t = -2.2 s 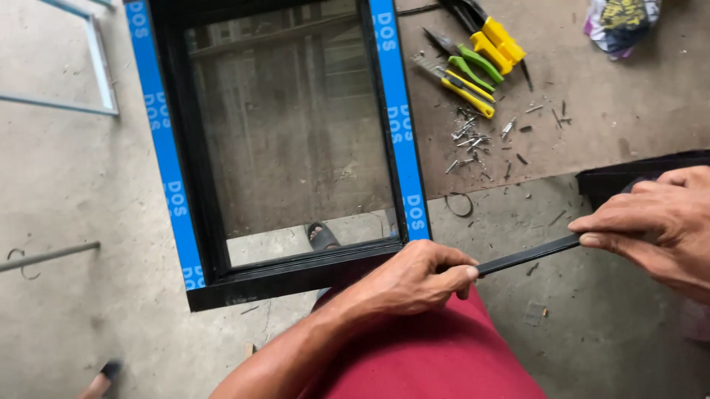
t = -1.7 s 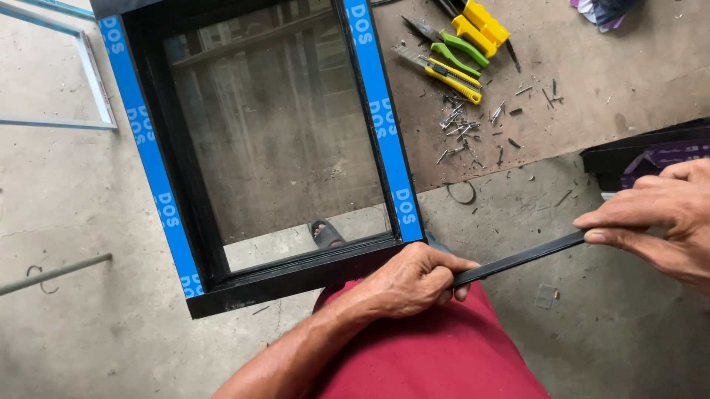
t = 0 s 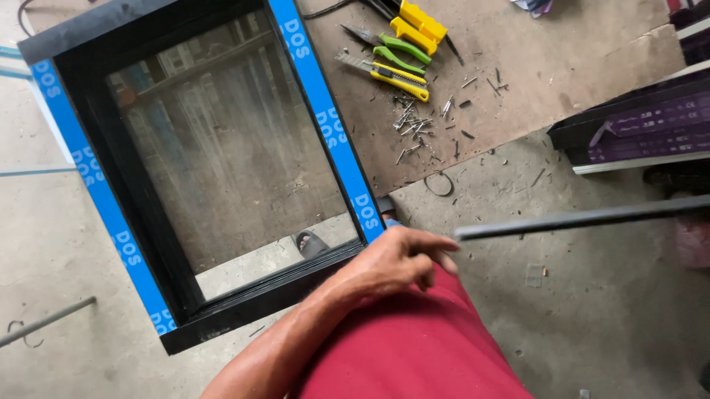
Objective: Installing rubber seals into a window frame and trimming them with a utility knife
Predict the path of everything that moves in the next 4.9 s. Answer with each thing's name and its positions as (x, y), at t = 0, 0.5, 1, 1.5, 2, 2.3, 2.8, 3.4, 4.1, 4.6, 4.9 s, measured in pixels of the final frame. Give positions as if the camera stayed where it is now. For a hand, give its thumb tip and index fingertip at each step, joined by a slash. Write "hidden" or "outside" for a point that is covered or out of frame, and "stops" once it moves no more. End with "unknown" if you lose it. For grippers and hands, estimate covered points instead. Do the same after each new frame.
black rubber seal strip: hidden (618, 218) (575, 229) (513, 208) (493, 230) (479, 234) (443, 249) (412, 251) (382, 238) (302, 265) (289, 267)
left hand: (433, 266)/(462, 247) (503, 228)/(496, 237) (432, 265)/(491, 250) (471, 227)/(446, 247) (432, 249)/(406, 270) (413, 254)/(393, 276) (430, 253)/(407, 281) (439, 222)/(476, 229) (349, 258)/(336, 281) (278, 282)/(276, 272) (257, 287)/(255, 277)

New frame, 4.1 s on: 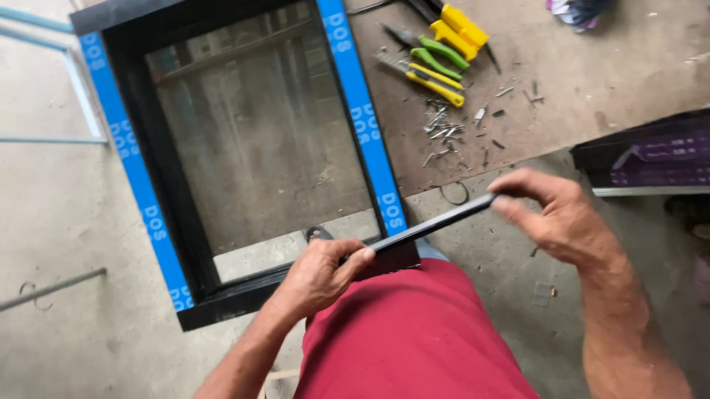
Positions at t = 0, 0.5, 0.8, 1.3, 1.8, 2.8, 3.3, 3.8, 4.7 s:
black rubber seal strip: (405, 236) (320, 255) (306, 257) (329, 187) (342, 168) (285, 263) (303, 270) stops
left hand: (370, 252)/(354, 274) (295, 269)/(294, 259) (272, 272)/(271, 263) (217, 265)/(203, 258) (380, 287)/(362, 275) (271, 251)/(268, 256) (296, 272)/(286, 278) (291, 272)/(288, 282) (292, 270)/(293, 278)
right hand: (494, 206)/(492, 192) (389, 233)/(382, 225) (366, 244)/(360, 234) (378, 205)/(368, 194) (393, 189)/(387, 179) (362, 252)/(349, 244) (358, 260)/(348, 255) stops

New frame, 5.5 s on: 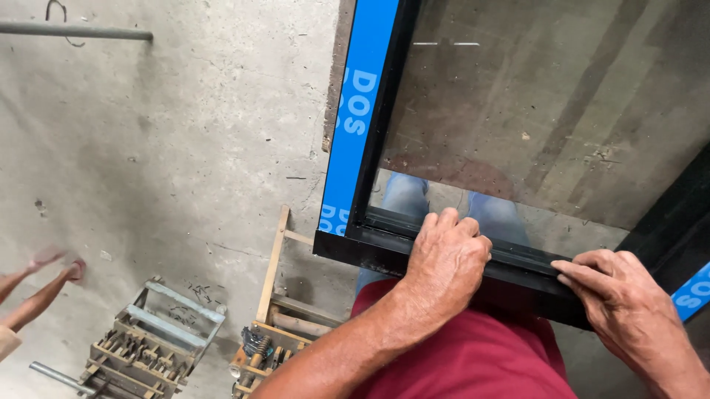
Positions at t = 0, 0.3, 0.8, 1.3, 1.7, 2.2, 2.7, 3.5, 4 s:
black rubber seal strip: (488, 249) (488, 250) (491, 252) (498, 253) (504, 256) (490, 250) (486, 247) stops
right hand: (567, 284)/(553, 263) (566, 284)/(553, 263) (546, 326)/(582, 264) outside (630, 312)/(641, 294) (585, 291)/(580, 271) (582, 277)/(574, 268) stops

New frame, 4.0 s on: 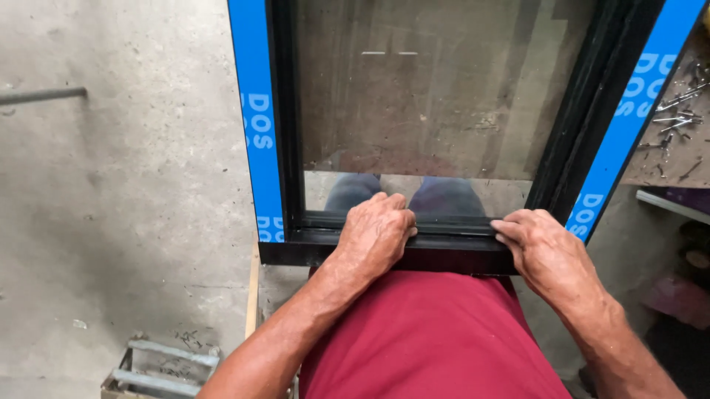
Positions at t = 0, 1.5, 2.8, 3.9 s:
left hand: (415, 228)/(400, 234) (427, 237)/(403, 239) (334, 239)/(342, 225) (506, 254)/(511, 235)
right hand: (499, 236)/(494, 230) (500, 241)/(496, 229) (415, 276)/(433, 231) (610, 253)/(626, 231)

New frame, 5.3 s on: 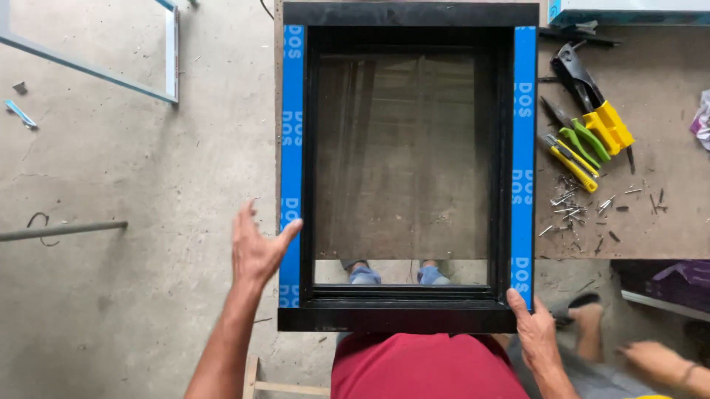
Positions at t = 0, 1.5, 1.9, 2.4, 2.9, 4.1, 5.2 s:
black rubber seal strip: (402, 295) (413, 290) (416, 309) (417, 313) (416, 314) (427, 313) (402, 306)
left hand: (303, 224)/(259, 203) (393, 258)/(395, 255) (374, 272)/(378, 276) (382, 283)/(382, 288) (377, 284)/(377, 290) (389, 295)/(388, 303) (380, 287)/(385, 277)
right hand: (513, 290)/(509, 296) (451, 274)/(440, 262) (464, 302)/(450, 289) (462, 304)/(445, 293) (461, 304)/(444, 296) (468, 311)/(450, 297) (468, 308)/(464, 271)

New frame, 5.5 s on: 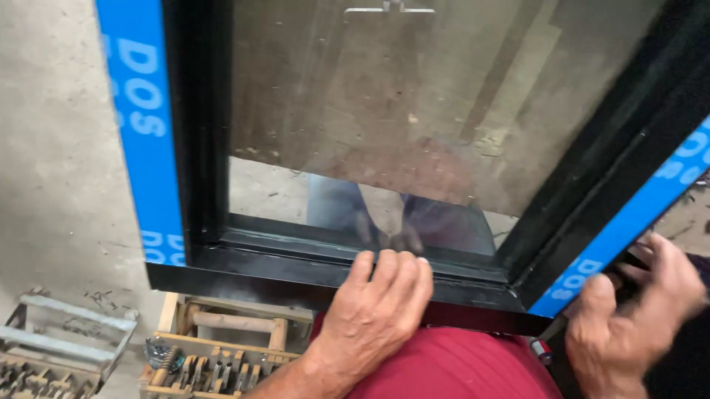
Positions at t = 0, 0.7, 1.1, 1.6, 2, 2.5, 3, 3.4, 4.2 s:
black rubber seal strip: (364, 257) (398, 266) (382, 275) (378, 287) (381, 273) (366, 261) (364, 254) (365, 254) (341, 297)
left hand: (414, 278)/(417, 258) (471, 283)/(477, 279) (344, 288)/(356, 263) (284, 285)/(254, 270) (308, 288)/(293, 251) (370, 271)/(340, 262) (358, 259)/(345, 258) (378, 268)/(347, 261) (409, 307)/(388, 298)
right hand: (600, 275)/(656, 239) (581, 255)/(594, 221) (565, 251)/(576, 232) (575, 251)/(566, 231) (429, 333)/(472, 271) (475, 288)/(471, 269) (469, 279)/(467, 264) (491, 271)/(486, 257) (443, 312)/(439, 292)

